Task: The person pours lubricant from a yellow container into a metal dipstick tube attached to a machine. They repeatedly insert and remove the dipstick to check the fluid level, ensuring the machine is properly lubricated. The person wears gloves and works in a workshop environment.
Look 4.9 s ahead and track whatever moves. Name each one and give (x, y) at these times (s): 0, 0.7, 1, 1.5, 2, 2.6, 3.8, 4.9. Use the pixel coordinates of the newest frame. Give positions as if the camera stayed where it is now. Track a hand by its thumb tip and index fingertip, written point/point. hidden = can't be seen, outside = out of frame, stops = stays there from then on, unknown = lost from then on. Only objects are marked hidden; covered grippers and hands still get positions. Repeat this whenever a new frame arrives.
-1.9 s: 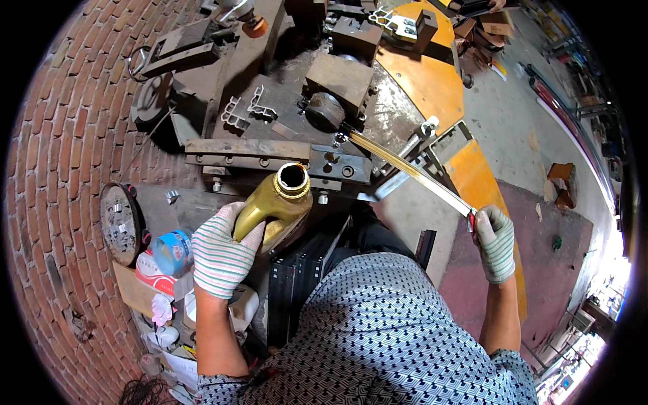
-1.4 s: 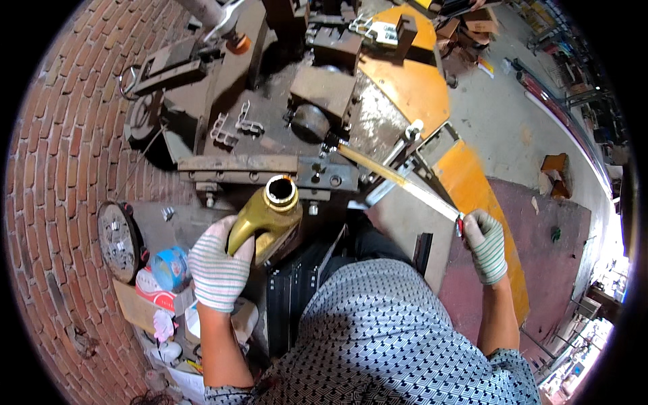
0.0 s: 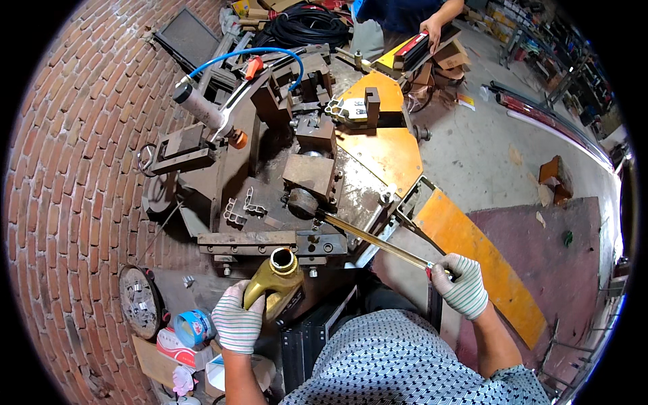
long metal dipstick strip with red end: (379, 243) (379, 245) (378, 242) (384, 238) (391, 243) (394, 242) (381, 214) (380, 208)
left hand: (260, 294)/(248, 282) (258, 293)/(247, 280) (258, 296)/(246, 281) (259, 296)/(248, 283) (256, 303)/(245, 289) (256, 308)/(243, 294) (255, 295)/(246, 269) (246, 291)/(243, 262)
right hand: (436, 270)/(436, 273) (435, 274)/(440, 277) (435, 273)/(438, 276) (446, 266)/(448, 270) (458, 258)/(462, 267) (462, 249)/(466, 255) (455, 217)/(455, 226) (453, 213)/(453, 222)

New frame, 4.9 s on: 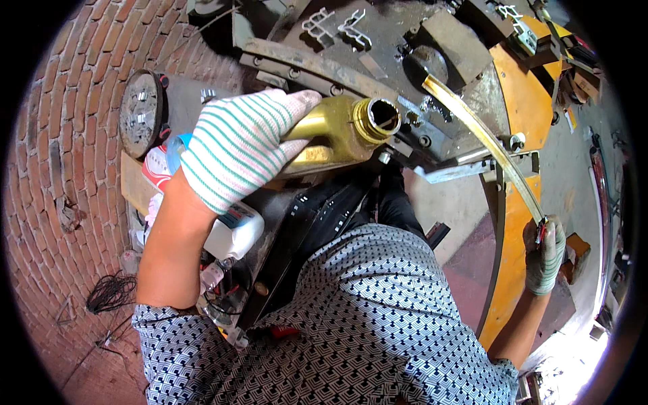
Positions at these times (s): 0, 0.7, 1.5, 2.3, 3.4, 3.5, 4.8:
yellow oil jug: (332, 135) (295, 93) (264, 102) (270, 132) (335, 139) stops
long metal dipstick strip with red end: (493, 145) (490, 145) (480, 146) (477, 145) (479, 156) (479, 157) (427, 121)
left hand: (297, 138)/(318, 94) (236, 87)/(258, 37) (207, 103)/(219, 54) (225, 142)/(239, 95) (305, 144)/(319, 106) (304, 144)/(318, 106) (317, 155)/(311, 119)
right hand: (550, 225)/(539, 229) (547, 226)/(537, 226) (537, 227)/(527, 228) (537, 225)/(526, 228) (542, 228)/(532, 230) (541, 229)/(532, 231) (489, 115)/(482, 126)

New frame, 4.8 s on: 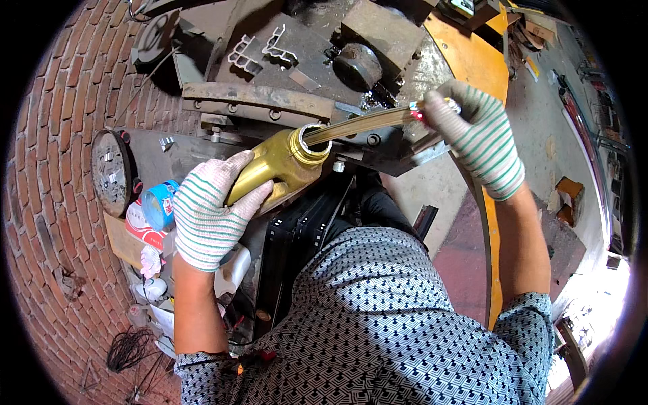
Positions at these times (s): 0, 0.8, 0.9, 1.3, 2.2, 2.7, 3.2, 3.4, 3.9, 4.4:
long metal dipstick strip with red end: (362, 123) (329, 130) (328, 130) (331, 128) (373, 115) (388, 118) (398, 113) (406, 111) (422, 117) (453, 112)
left hand: (265, 189)/(249, 156) (273, 179)/(256, 149) (274, 179)/(256, 148) (272, 174)/(260, 143) (272, 174)/(257, 146) (270, 175)/(256, 146) (273, 175)/(258, 148) (275, 176)/(257, 148) (270, 174)/(256, 148) unknown
right hand: (425, 95)/(423, 108) (354, 105)/(364, 102) (351, 107)/(360, 102) (358, 106)/(363, 110) (443, 88)/(436, 98) (474, 94)/(470, 115) (490, 94)/(489, 113) (499, 99)/(495, 117) (513, 126)/(506, 136) (531, 141)/(523, 148)

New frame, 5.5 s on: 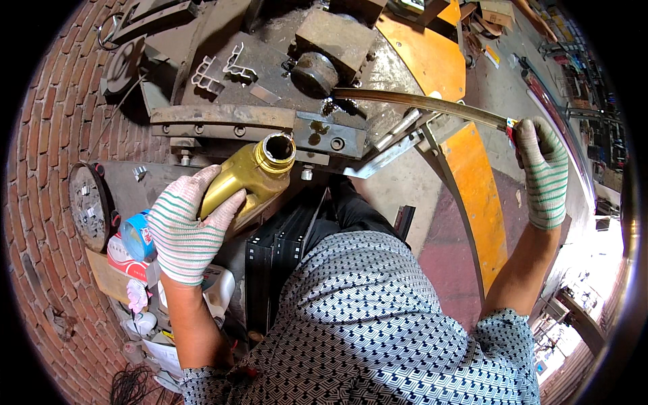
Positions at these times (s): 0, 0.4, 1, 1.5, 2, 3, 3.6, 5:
long metal dipstick strip with red end: (425, 102) (425, 104) (428, 109) (427, 111) (428, 112) (420, 113) (384, 134) (282, 143)
right hand: (521, 122)/(513, 129) (523, 131)/(518, 129) (522, 140)/(518, 137) (522, 144)/(518, 143) (525, 147)/(520, 150) (505, 152)/(495, 163) (491, 142)/(482, 159) (295, 117)/(307, 124)

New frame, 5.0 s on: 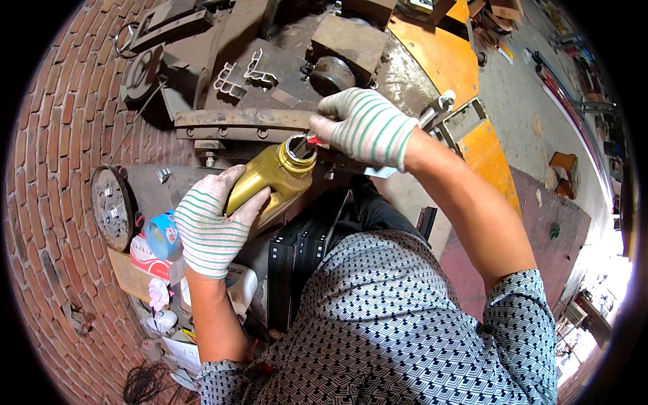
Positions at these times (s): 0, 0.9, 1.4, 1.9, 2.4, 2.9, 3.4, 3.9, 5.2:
long metal dipstick strip with red end: (303, 146) (346, 126) (367, 120) (375, 120) (392, 111) (431, 101) (433, 96) (435, 91) (440, 92)
right hand: (314, 120)/(326, 127) (403, 90)/(403, 102) (447, 81)/(455, 102) (467, 89)/(469, 110) (483, 93)/(482, 112) (512, 101)/(510, 117) (518, 93)/(512, 102) (524, 88)/(520, 102) (535, 93)/(530, 106)

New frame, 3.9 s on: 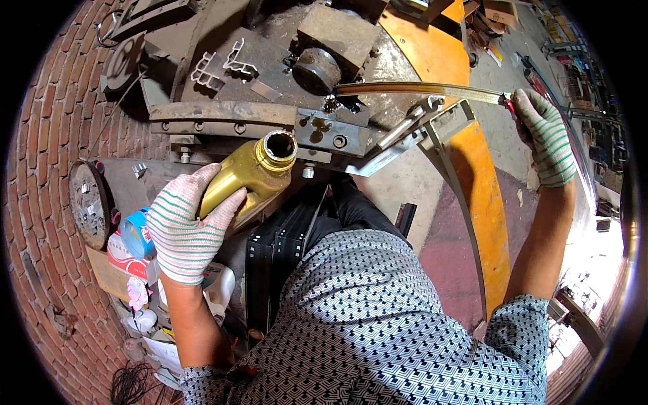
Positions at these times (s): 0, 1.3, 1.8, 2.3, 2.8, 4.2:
yellow oil jug: (248, 179) (247, 180) (247, 179) (246, 183) (242, 189) (236, 196)
long metal dipstick strip with red end: (423, 88) (431, 90) (435, 106) (437, 128) (427, 149) (402, 162)
left hand: (234, 193)/(216, 169) (239, 193)/(217, 167) (234, 194)/(212, 169) (228, 199)/(209, 173) (219, 210)/(201, 182) (212, 219)/(193, 190)
right hand: (516, 91)/(510, 104) (530, 99)/(523, 110) (533, 141)/(532, 131) (534, 174)/(532, 172) (520, 206)/(518, 202) (476, 228)/(479, 221)

